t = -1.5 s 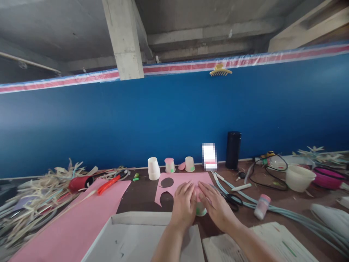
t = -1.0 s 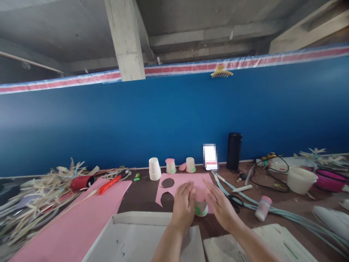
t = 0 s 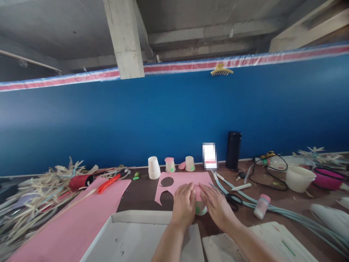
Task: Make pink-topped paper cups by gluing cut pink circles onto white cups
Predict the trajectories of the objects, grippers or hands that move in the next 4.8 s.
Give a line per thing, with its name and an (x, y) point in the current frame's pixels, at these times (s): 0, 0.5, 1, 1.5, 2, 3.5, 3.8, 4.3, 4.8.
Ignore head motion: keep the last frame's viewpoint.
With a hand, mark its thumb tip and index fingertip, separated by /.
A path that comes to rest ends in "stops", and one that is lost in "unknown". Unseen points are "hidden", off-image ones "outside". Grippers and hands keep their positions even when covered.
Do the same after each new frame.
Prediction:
pink-topped paper cup: (200, 201) (200, 200) (200, 200) (200, 200) (200, 200) (199, 200) (199, 200) (199, 199) (194, 189)
left hand: (194, 191)/(196, 182) (194, 191)/(196, 183) (193, 189)/(196, 181) (194, 190)/(198, 183) (193, 190)/(195, 182) (188, 187)/(189, 178) (198, 200)/(183, 176) (202, 211)/(192, 189) (197, 196)/(191, 187)
right hand: (201, 194)/(198, 184) (201, 194)/(198, 185) (203, 190)/(198, 179) (201, 190)/(195, 183) (205, 189)/(200, 179) (209, 189)/(209, 175) (211, 185)/(210, 176) (211, 185)/(206, 181) (211, 185)/(206, 182)

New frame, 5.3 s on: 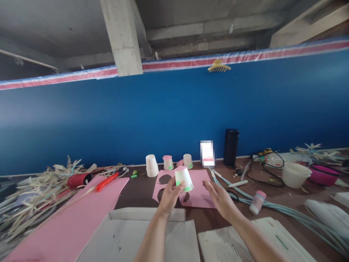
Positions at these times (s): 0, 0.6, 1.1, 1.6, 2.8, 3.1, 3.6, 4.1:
pink-topped paper cup: (184, 179) (187, 180) (185, 181) (172, 177) (168, 169) (167, 164) (165, 164) (152, 166)
stack of white paper cups: (152, 165) (152, 165) (152, 165) (152, 165) (152, 165) (152, 165) (149, 165) (134, 169)
left hand: (183, 182)/(184, 176) (183, 180)/(188, 185) (187, 183)/(185, 180) (175, 181)/(168, 176) (172, 172)/(164, 167) (171, 167)/(165, 163) (169, 167)/(163, 164) (155, 168)/(148, 165)
right hand: (206, 183)/(202, 184) (206, 182)/(202, 187) (206, 183)/(202, 187) (198, 192)/(196, 197) (188, 204)/(192, 217) stops

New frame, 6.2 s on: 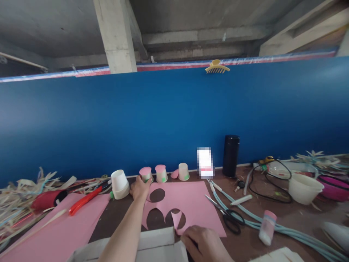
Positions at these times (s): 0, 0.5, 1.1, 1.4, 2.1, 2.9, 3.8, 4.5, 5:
white paper cup with green print: (184, 172) (184, 172) (184, 172) (184, 172) (184, 172) (184, 172) (184, 172) (182, 177) (195, 205)
pink paper circle: (175, 174) (175, 174) (175, 174) (175, 174) (175, 174) (173, 171) (177, 195) stops
left hand: (150, 178)/(141, 177) (151, 176)/(136, 176) (146, 187)/(143, 182) (159, 217)/(161, 207) (176, 181)/(176, 177) (169, 173)/(169, 173) (186, 175)/(174, 168) (185, 177)/(177, 175) (197, 208)/(188, 194)
right hand: (185, 236)/(185, 245) (184, 232)/(185, 245) (186, 229)/(185, 241) (204, 214)/(195, 211) (193, 217)/(192, 229) (191, 217)/(194, 232) (193, 216)/(194, 230) (199, 214)/(195, 222) (260, 195)/(266, 193)

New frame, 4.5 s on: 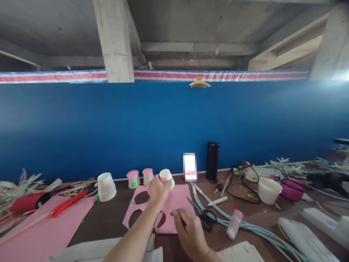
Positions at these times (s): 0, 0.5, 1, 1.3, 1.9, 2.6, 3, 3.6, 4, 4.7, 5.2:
white paper cup with green print: (167, 180) (175, 205) (172, 204) (178, 206) (181, 210) stops
glue bottle with pink end: (234, 224) (234, 224) (233, 224) (216, 194) (189, 193) (179, 195) (175, 195) (173, 197) (176, 196) (181, 194) (183, 193)
left hand: (169, 180)/(162, 178) (176, 207)/(170, 195) (175, 207)/(167, 194) (179, 212)/(173, 199) (183, 216)/(177, 206) stops
right hand: (177, 213)/(174, 221) (233, 196)/(240, 195) (232, 209)/(239, 209) (220, 186)/(218, 189) (189, 193)/(191, 189) (182, 192)/(185, 195) (178, 195)/(180, 196) (178, 197)/(180, 201) (181, 200)/(183, 202) (185, 196)/(187, 193) (187, 197)/(189, 195)

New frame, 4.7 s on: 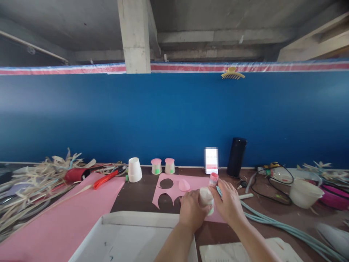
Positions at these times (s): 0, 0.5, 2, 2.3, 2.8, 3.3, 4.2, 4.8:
glue bottle with pink end: (213, 183) (218, 182) (215, 184) (214, 182) (222, 179) (218, 185) stops
right hand: (211, 187)/(212, 185) (215, 188)/(215, 187) (212, 190)/(215, 189) (211, 187)/(215, 185) (217, 182)/(216, 180) (213, 189)/(215, 186) stops

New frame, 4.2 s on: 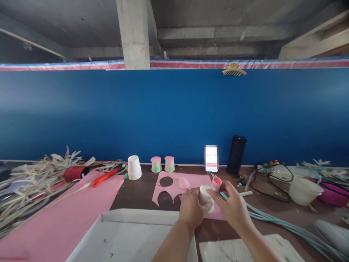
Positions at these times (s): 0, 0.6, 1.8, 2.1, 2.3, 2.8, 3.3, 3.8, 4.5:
glue bottle with pink end: (215, 186) (216, 184) (208, 182) (207, 181) (207, 182) (224, 177) (238, 196) (246, 201) hidden
right hand: (211, 190)/(215, 186) (212, 189)/(216, 186) (206, 183)/(206, 180) (205, 184)/(202, 180) (206, 185)/(203, 183) (223, 177)/(220, 175) (234, 189)/(235, 193) (242, 194)/(242, 198) (230, 187)/(229, 180)

